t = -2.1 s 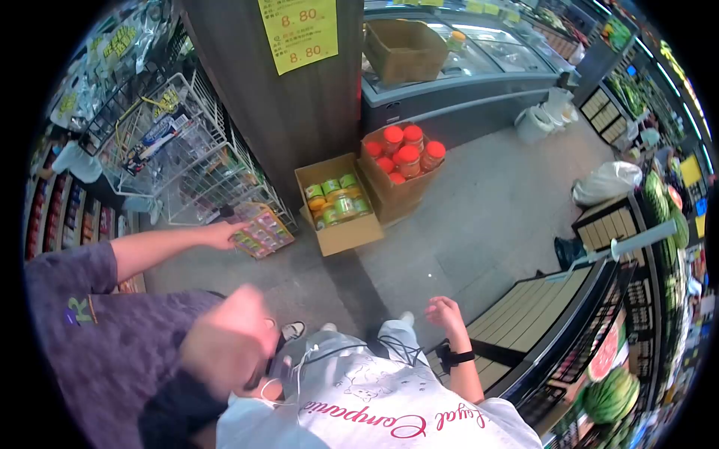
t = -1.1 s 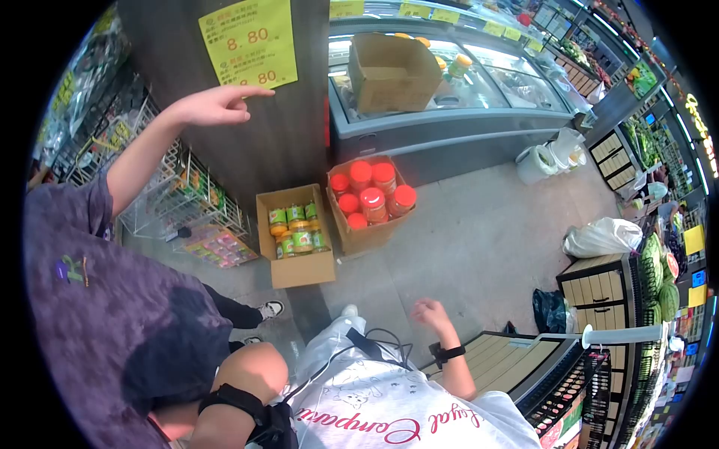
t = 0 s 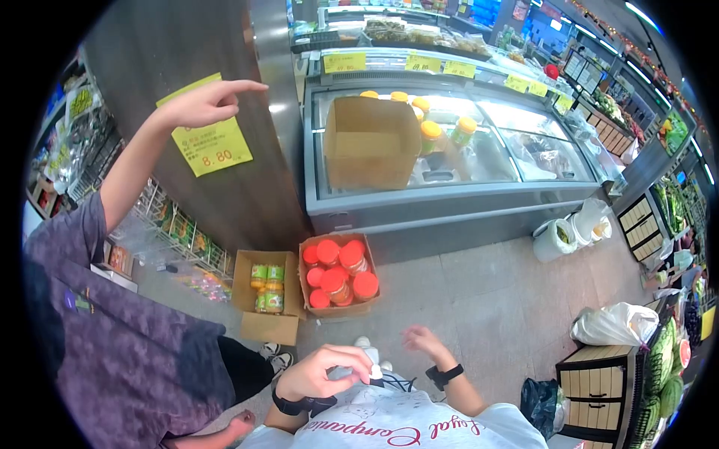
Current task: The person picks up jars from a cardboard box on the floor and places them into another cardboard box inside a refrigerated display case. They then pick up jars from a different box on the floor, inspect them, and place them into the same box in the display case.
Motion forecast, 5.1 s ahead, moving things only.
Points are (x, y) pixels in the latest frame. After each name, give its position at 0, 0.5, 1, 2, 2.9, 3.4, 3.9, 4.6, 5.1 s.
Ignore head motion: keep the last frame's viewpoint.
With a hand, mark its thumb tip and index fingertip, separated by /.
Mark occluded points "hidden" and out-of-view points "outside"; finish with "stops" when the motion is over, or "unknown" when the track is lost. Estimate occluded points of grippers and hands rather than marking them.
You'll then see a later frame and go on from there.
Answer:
white wired earphones: (375, 372) (414, 318) (453, 303) (449, 298) (437, 298) (435, 300) stops
left hand: (357, 382)/(364, 383) (409, 324)/(419, 314) (452, 302)/(460, 302) (462, 307)/(460, 301) (450, 304)/(449, 299) (449, 304)/(446, 299) (441, 307)/(441, 302) stops
right hand: (406, 333)/(402, 333) (402, 285)/(396, 285) (439, 266)/(431, 268) (452, 290)/(457, 305) (440, 288)/(443, 303) (437, 292)/(432, 304) (428, 295)/(433, 307) (430, 294)/(428, 306) (430, 291)/(428, 304)

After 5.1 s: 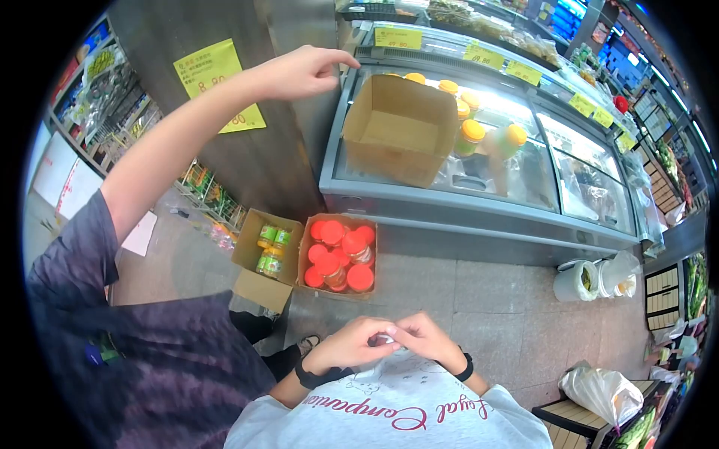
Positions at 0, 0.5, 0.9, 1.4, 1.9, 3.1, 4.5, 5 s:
white wired earphones: (385, 339) (384, 332) (376, 310) (440, 282) (423, 296) hidden hidden hidden
left hand: (394, 348)/(394, 342) (396, 340)/(397, 336) (387, 318)/(390, 316) (452, 284)/(450, 282) (436, 296)/(435, 294) (425, 276)/(430, 276) unknown
right hand: (387, 330)/(384, 341) (389, 322)/(392, 334) (418, 254)/(434, 273) (426, 169)/(425, 164) (422, 193)/(419, 188) (432, 167)/(434, 149) unknown

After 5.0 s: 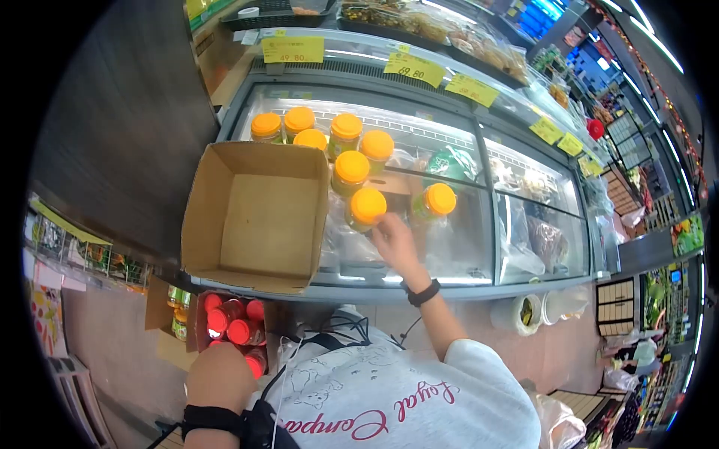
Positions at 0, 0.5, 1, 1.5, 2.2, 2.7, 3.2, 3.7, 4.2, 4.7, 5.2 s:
yellow-lidded jar with green label: (365, 210) (363, 209) (361, 208) (372, 214) (368, 216) (366, 215) (368, 212) (347, 228) (341, 236) stops
white wired earphones: hidden hidden hidden hidden hidden hidden hidden hidden (194, 415) outside (129, 437)

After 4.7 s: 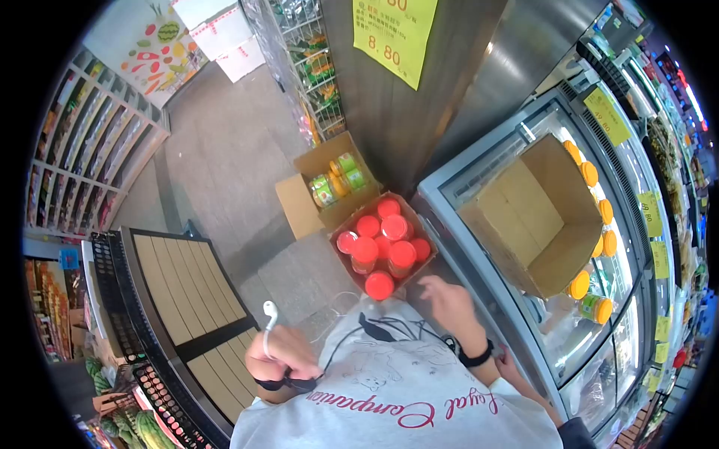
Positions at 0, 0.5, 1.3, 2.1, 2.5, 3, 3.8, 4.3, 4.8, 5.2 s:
white wired earphones: (270, 320) (212, 247) (229, 187) hidden hidden hidden hidden hidden hidden (250, 174)
left hand: (275, 371)/(315, 369) (203, 254)/(218, 250) (241, 181)/(243, 178) (245, 163)/(246, 174) (264, 162)/(265, 172) (266, 161)/(269, 172) (263, 174)/(266, 181) (260, 173)/(264, 180) (254, 176)/(258, 183) (250, 179)/(253, 181)
right hand: (428, 295)/(422, 283) (346, 317)/(341, 315) (311, 220)/(311, 222) (320, 203)/(325, 207) (308, 239)/(310, 243) (294, 242)/(298, 242) (304, 264)/(302, 266) stops

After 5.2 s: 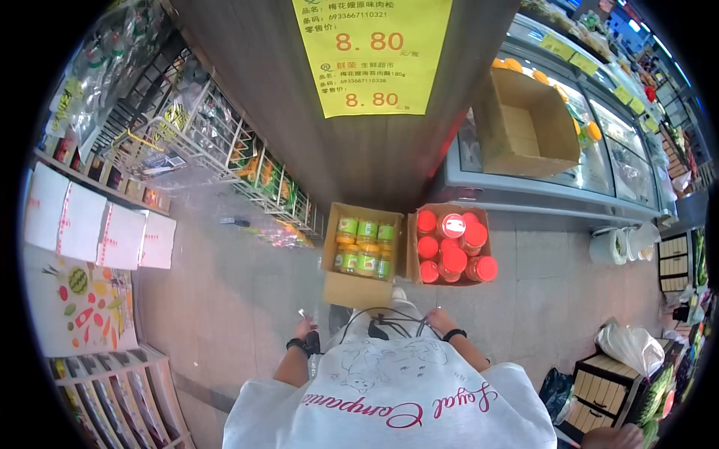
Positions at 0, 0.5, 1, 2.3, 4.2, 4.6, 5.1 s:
white wired earphones: (302, 314) (316, 293) hidden hidden hidden (272, 361) (280, 369)
left hand: (310, 317)/(310, 316) (314, 294)/(318, 297) (313, 275)/(314, 276) (286, 389)/(292, 384) (276, 389)/(275, 395) (285, 372)/(281, 380) (279, 363)/(277, 369)
right hand: (426, 318)/(426, 320) (408, 296)/(406, 300) (393, 278)/(391, 280) (357, 249)/(370, 246) (355, 253)/(371, 239) (322, 298)/(309, 289) (286, 347)/(294, 346)

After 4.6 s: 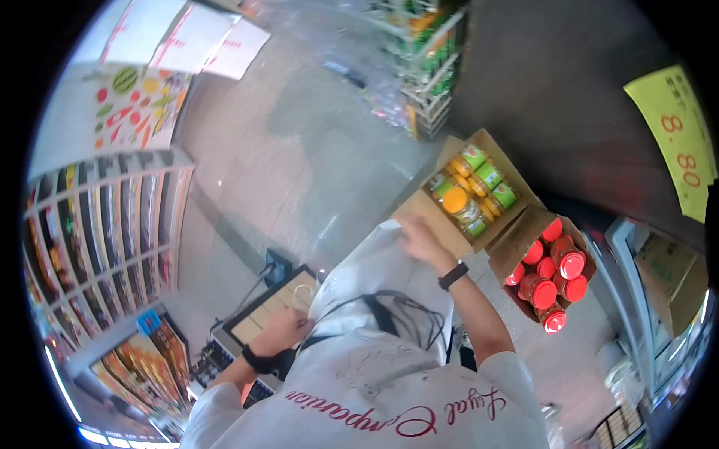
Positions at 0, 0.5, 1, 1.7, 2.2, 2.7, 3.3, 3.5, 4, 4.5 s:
white wired earphones: (302, 299) (307, 309) (325, 270) (347, 279) (352, 271) hidden hidden hidden hidden hidden
left hand: (313, 323)/(301, 327) (311, 313)/(305, 318) (320, 276)/(315, 290) (341, 279)/(355, 275) (352, 255)/(365, 254) (389, 317)/(381, 316) (422, 332)/(426, 320) (424, 338)/(428, 325) (404, 335)/(412, 327) (393, 328)/(393, 320)
right hand: (404, 239)/(396, 219) (328, 281)/(337, 282) (318, 231)/(320, 246) (344, 270)/(346, 269) (351, 286)/(358, 265) (390, 379)/(405, 373) (416, 383)/(419, 375) (420, 387)/(421, 378) (405, 380)/(404, 371) (377, 363)/(383, 357)

